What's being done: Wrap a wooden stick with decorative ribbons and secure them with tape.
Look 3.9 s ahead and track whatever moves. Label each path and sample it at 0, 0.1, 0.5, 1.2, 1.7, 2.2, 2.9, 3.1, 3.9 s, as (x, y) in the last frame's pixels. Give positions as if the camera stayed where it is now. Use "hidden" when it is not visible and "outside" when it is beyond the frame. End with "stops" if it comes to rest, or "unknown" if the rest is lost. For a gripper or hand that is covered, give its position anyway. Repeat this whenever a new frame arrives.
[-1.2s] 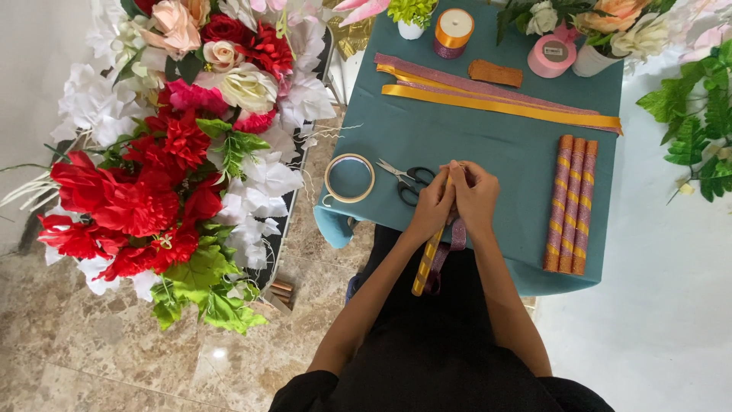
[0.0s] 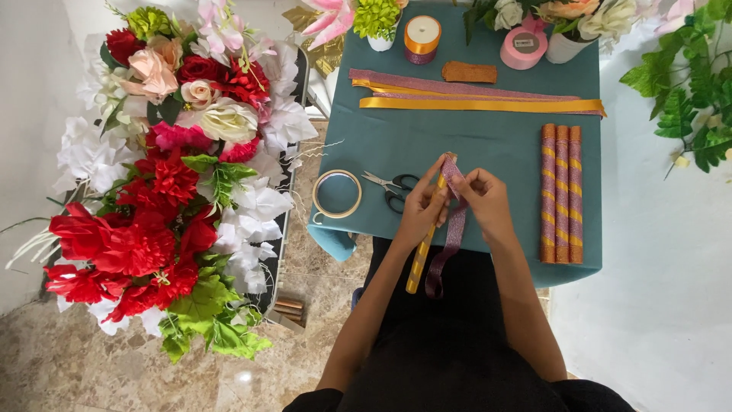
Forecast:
wooden stick wrapped in gold ribbon: (430, 223) (430, 224) (431, 222) (436, 216) (435, 216) (438, 208) (436, 207) (440, 204) (435, 201)

